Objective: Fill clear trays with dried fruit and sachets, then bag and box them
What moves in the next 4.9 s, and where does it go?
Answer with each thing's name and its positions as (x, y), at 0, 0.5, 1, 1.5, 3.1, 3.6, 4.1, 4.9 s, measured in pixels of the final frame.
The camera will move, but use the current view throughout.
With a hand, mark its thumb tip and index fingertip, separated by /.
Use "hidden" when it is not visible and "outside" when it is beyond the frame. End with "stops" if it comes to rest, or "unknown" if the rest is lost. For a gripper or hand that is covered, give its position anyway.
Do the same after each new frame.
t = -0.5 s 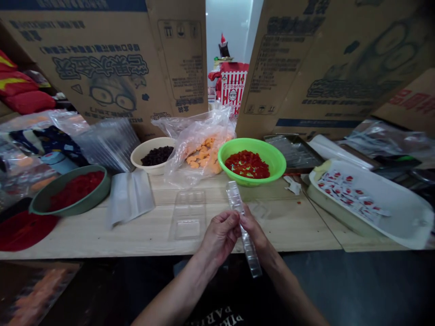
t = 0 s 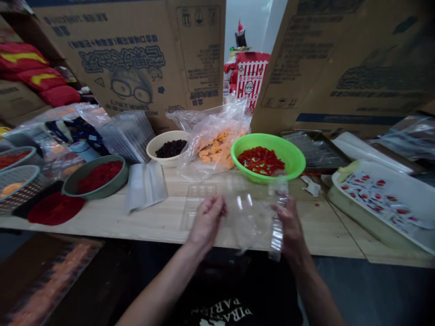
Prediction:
clear plastic tray: (237, 214) (200, 209) (179, 207) (184, 206) (186, 211) stops
clear plastic tray: (271, 208) (271, 208) (254, 210) (258, 213) stops
clear plastic tray: (278, 218) (296, 216) (312, 216) (301, 215) (296, 215) stops
white and red sachet: hidden hidden hidden hidden (290, 183) (200, 193) (202, 196) (231, 194)
right hand: (275, 205)/(275, 193) (273, 213)/(288, 204) (267, 222)/(247, 205) (295, 230)/(288, 215) (303, 170)/(299, 174) (193, 196)/(196, 197) (207, 200)/(202, 196) (231, 198)/(224, 195)

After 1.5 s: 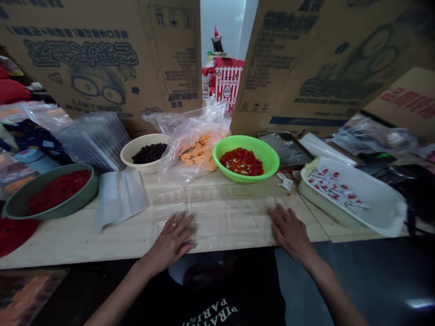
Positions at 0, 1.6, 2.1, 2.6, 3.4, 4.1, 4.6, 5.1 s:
white and red sachet: hidden hidden hidden (156, 208) hidden hidden hidden (163, 213)
white and red sachet: hidden (269, 182) (185, 198) (187, 201) (216, 196) (214, 206) stops
left hand: (191, 244)/(196, 230) (223, 214)/(218, 200) (179, 205)/(180, 202) (161, 207)/(162, 203) (180, 211)/(183, 206) (181, 211)/(184, 204) (177, 206)/(181, 195) (204, 215)/(205, 206)
right hand: (276, 225)/(269, 211) (279, 169)/(276, 173) (177, 202)/(181, 203) (192, 205)/(187, 201) (217, 200)/(210, 199) (223, 208)/(217, 199) (221, 208)/(213, 204) (223, 200)/(217, 196)

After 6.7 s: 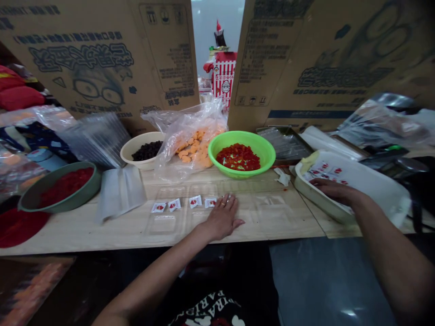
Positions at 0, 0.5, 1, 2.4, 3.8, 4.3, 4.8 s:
clear plastic tray: (271, 203) (271, 203) (271, 203) (279, 207) (275, 209) (273, 205) (273, 205)
left hand: (242, 220)/(239, 202) (202, 207)/(202, 195) (198, 214)/(200, 203) (280, 218)/(270, 198) (182, 220)/(181, 202) (190, 219)/(183, 199) (164, 217)/(159, 198)
right hand: (314, 189)/(306, 187) (320, 176)/(323, 177) (258, 199)/(251, 198) unknown

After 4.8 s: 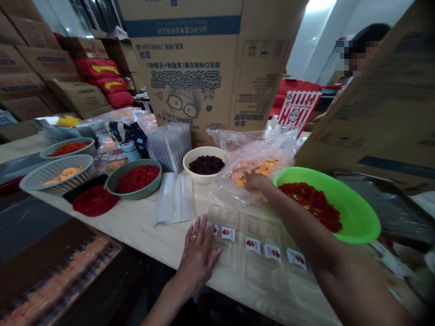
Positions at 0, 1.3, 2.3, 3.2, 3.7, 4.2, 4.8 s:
orange dried fruit slice: hidden (203, 240) (212, 251) (209, 245) stops
orange dried fruit slice: hidden (226, 243) (218, 253) (221, 251) stops
orange dried fruit slice: hidden hidden hidden hidden (255, 174) (307, 259) (267, 272)
left hand: (216, 249)/(215, 224) (202, 241)/(197, 236) (209, 251)/(212, 254) (248, 187)/(251, 174) unknown
right hand: (248, 187)/(244, 175) (232, 250)/(221, 241) (222, 257)/(221, 251) (256, 184)/(255, 178) (252, 173)/(254, 175) (311, 263)/(306, 256) (276, 302)/(265, 286)

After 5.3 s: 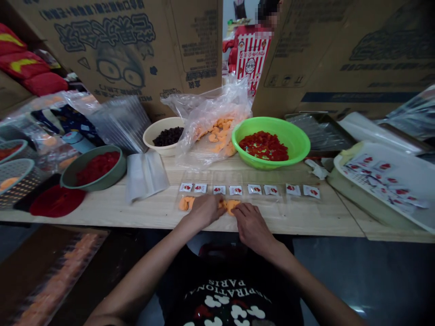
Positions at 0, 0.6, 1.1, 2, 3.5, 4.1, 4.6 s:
orange dried fruit slice: (209, 199) (211, 198) (238, 190) (264, 204) (256, 204) stops
orange dried fruit slice: hidden hidden (273, 194) (272, 207) (270, 210) stops
orange dried fruit slice: hidden hidden hidden hidden hidden (242, 135) (332, 189)
left hand: (221, 209)/(221, 203) (223, 200)/(221, 196) (248, 196)/(248, 191) (263, 211)/(262, 212) unknown
right hand: (242, 222)/(232, 215) (246, 217)/(234, 208) (276, 191)/(270, 189) (280, 213)/(275, 207) (322, 195)/(316, 193) (243, 131)/(244, 135) (344, 192)/(329, 184)

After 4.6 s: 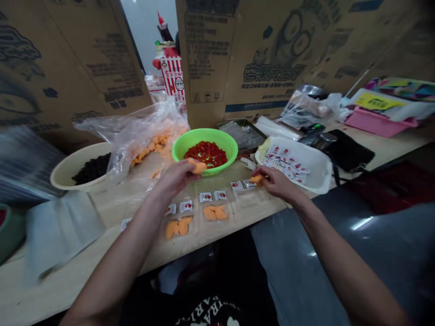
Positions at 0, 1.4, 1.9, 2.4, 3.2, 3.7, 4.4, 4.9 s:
orange dried fruit slice: (256, 179) hidden hidden hidden (249, 203) stops
dark dried fruit piece: hidden hidden hidden hidden (113, 179) (177, 192) (184, 194) (184, 194)
dark dried fruit piece: hidden hidden hidden hidden (109, 181) (161, 197) (171, 196) (171, 196)

